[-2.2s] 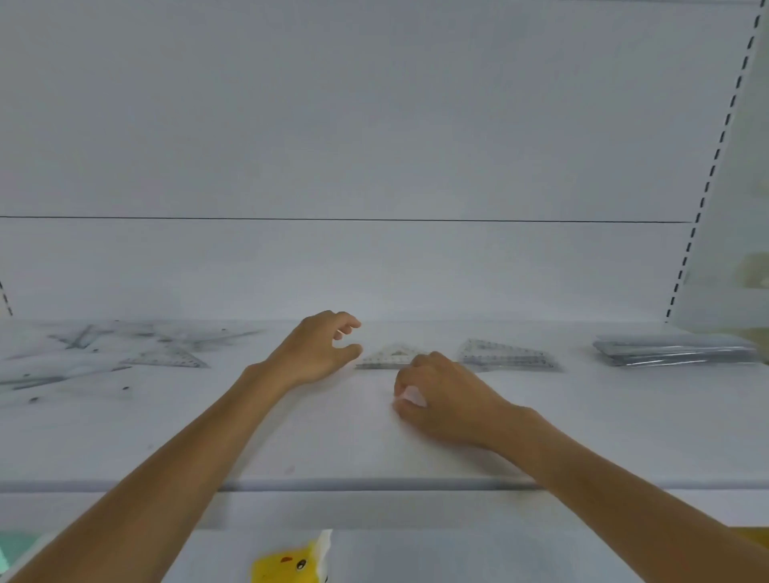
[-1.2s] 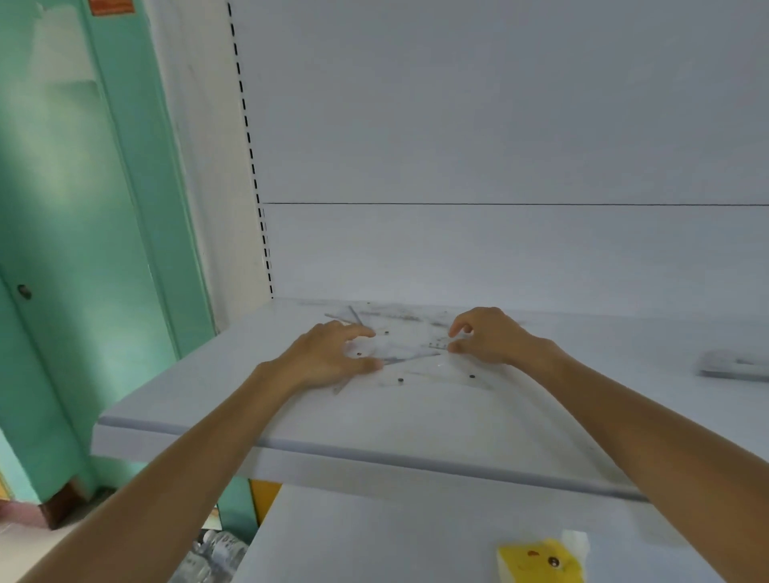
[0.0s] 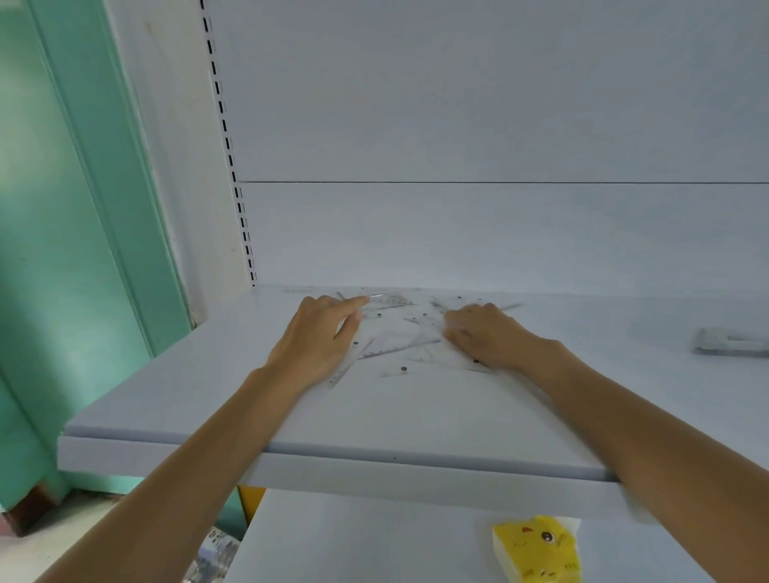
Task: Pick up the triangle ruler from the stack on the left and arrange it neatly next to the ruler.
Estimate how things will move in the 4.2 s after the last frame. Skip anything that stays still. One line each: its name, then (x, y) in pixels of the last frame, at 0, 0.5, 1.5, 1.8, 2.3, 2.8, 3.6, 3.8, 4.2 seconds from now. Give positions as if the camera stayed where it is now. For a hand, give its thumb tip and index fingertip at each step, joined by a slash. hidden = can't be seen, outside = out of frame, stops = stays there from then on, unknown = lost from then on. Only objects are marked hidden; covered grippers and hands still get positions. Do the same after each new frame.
clear triangle ruler: (375, 302) (372, 296) (728, 295) outside outside (768, 308) (765, 339) hidden hidden
clear triangle ruler: (440, 315) (437, 293) outside outside outside outside hidden hidden hidden
left hand: (356, 309)/(368, 294) (357, 309)/(352, 323) (707, 312)/(704, 303) outside outside (747, 322)/(755, 316) (730, 334)/(723, 322) (687, 345)/(693, 343) (456, 349)/(473, 346)
right hand: (449, 328)/(453, 332) (461, 302)/(432, 258) outside outside outside outside outside outside/(746, 344) (536, 312)/(526, 300)

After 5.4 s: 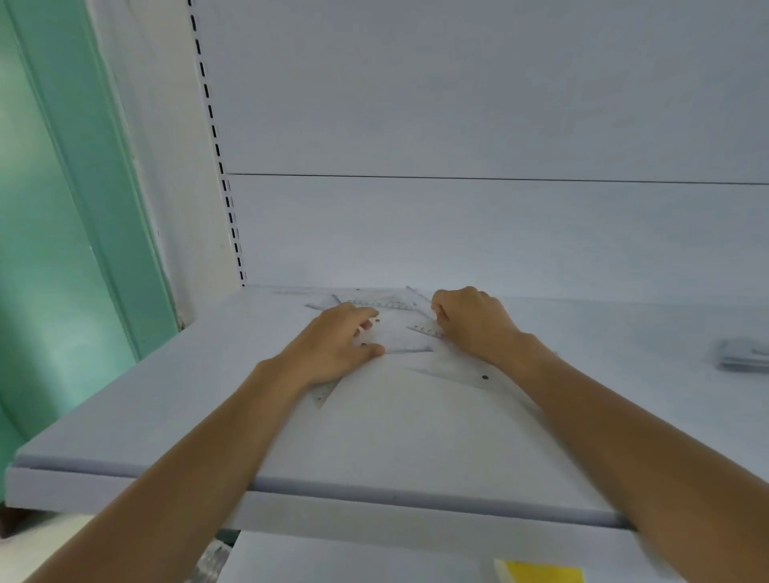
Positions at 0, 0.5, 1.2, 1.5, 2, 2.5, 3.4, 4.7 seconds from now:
clear triangle ruler: (370, 320) (365, 284) (483, 297) (674, 300) outside outside outside outside
clear triangle ruler: (423, 303) (424, 291) (559, 306) (752, 310) outside outside outside hidden
left hand: (385, 344)/(382, 309) (343, 297)/(364, 292) (492, 306)/(503, 287) (625, 318)/(642, 249) outside outside outside (762, 351)/(727, 314)
right hand: (450, 303)/(445, 311) (454, 285)/(427, 271) (549, 322)/(558, 278) (735, 326)/(732, 277) outside outside outside outside

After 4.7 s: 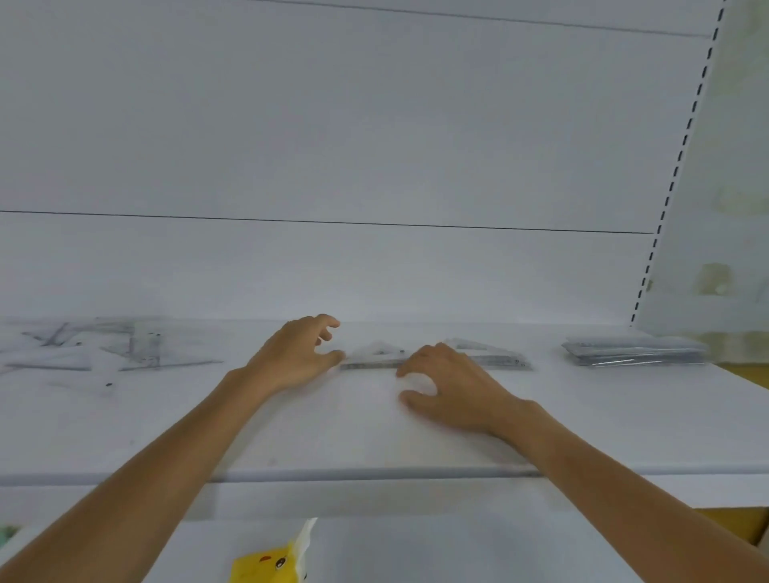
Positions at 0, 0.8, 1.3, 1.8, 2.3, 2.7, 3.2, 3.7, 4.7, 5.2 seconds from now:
clear triangle ruler: (50, 359) (50, 359) (50, 359) (52, 366) (40, 348) (42, 329) (38, 313) (205, 312) (341, 331) (389, 333)
clear triangle ruler: hidden hidden hidden hidden (67, 312) (65, 310) (117, 317) (294, 304) (466, 349) (466, 349)
left hand: (344, 351)/(339, 324) outside (37, 360)/(53, 354) (44, 364)/(67, 336) (34, 339)/(39, 349) (39, 343)/(43, 287) (30, 329)/(40, 284) (193, 323)/(205, 289) (333, 342)/(318, 326) (386, 340)/(368, 323)
right hand: (396, 389)/(392, 369) (86, 333)/(114, 307) (116, 338)/(129, 332) (121, 319)/(124, 314) (85, 296)/(78, 273) (70, 317)/(85, 261) (132, 302)/(151, 299) (314, 308)/(301, 322) (378, 371)/(371, 340) (367, 404)/(354, 385)

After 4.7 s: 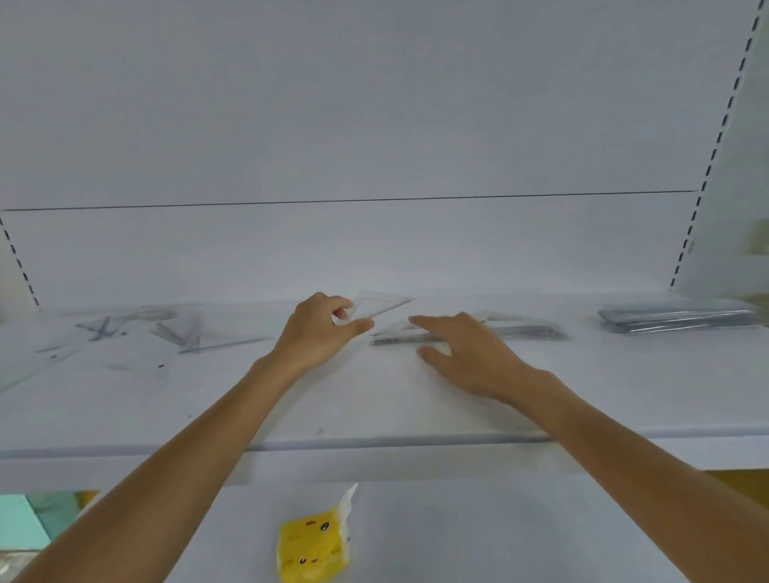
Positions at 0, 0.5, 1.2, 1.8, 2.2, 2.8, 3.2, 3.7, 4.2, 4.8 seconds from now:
clear triangle ruler: (377, 307) (424, 307) (418, 324) (421, 326) hidden hidden hidden hidden hidden hidden
clear triangle ruler: hidden hidden hidden hidden (112, 327) (112, 327) (112, 327) (113, 323) (102, 309) (93, 298)
clear triangle ruler: hidden hidden hidden hidden hidden hidden (137, 315) (127, 313) (107, 306) (121, 309)
left hand: (371, 318)/(354, 303) (422, 314)/(401, 298) (415, 331)/(400, 306) (410, 335)/(394, 299) (286, 327)/(291, 309) (14, 346)/(28, 338) (64, 330)/(72, 316) (95, 330)/(111, 315) (86, 329)/(93, 282) (86, 307)/(96, 278)
right hand: (417, 344)/(407, 314) (409, 375)/(394, 357) (409, 378)/(396, 360) (409, 377)/(399, 364) (326, 329)/(321, 326) (125, 308)/(124, 305) (153, 326)/(175, 319) (137, 315)/(144, 320) (119, 294)/(120, 290) (105, 317)/(133, 277)

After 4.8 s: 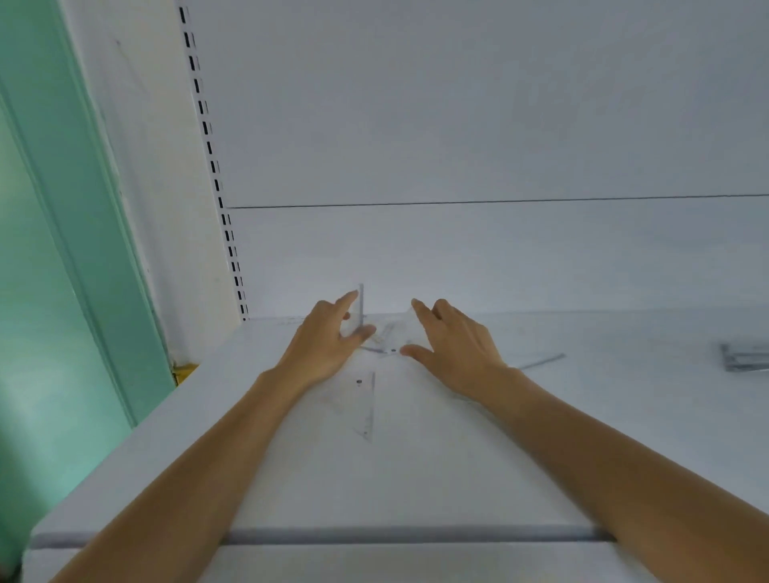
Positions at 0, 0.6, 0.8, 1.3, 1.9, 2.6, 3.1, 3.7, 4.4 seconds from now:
clear triangle ruler: (357, 313) (517, 301) (616, 288) outside (754, 277) outside outside outside outside
clear triangle ruler: (406, 327) (580, 310) (694, 309) outside outside outside hidden hidden hidden
left hand: (374, 325)/(362, 290) (501, 299)/(518, 297) (600, 283)/(619, 269) outside outside outside outside outside outside
right hand: (398, 337)/(412, 289) (585, 322)/(587, 285) (701, 314)/(689, 281) outside outside outside outside outside outside

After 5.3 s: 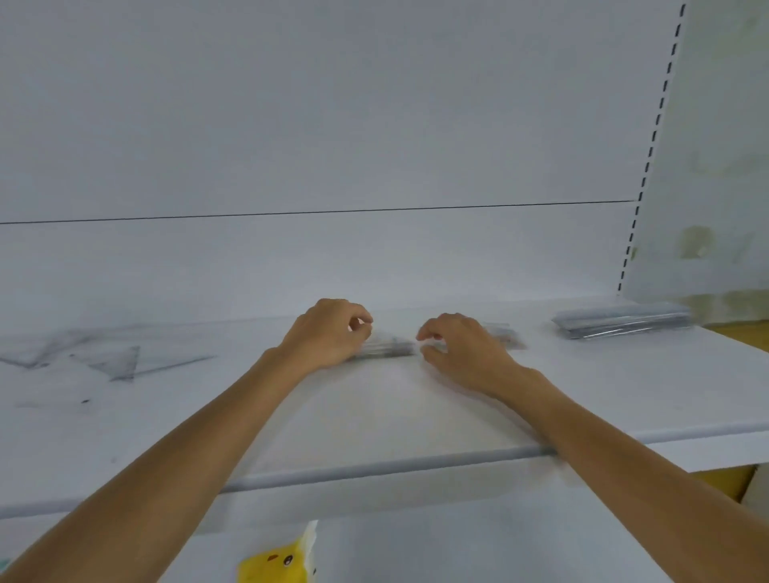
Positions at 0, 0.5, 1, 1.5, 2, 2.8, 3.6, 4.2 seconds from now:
clear triangle ruler: hidden hidden outside outside outside outside (113, 347) (352, 343)
clear triangle ruler: hidden hidden (100, 362) (87, 362) (64, 367) (68, 334) (203, 329) (451, 307)
left hand: (367, 320)/(373, 321) (34, 377)/(48, 372) outside outside outside outside (92, 355)/(135, 339) (367, 369)/(360, 331)
right hand: (422, 342)/(416, 334) (172, 325)/(175, 315) (87, 368)/(129, 349) (99, 363)/(119, 358) (86, 358)/(94, 356) (88, 337)/(103, 319) (236, 340)/(226, 329) (474, 312)/(462, 297)

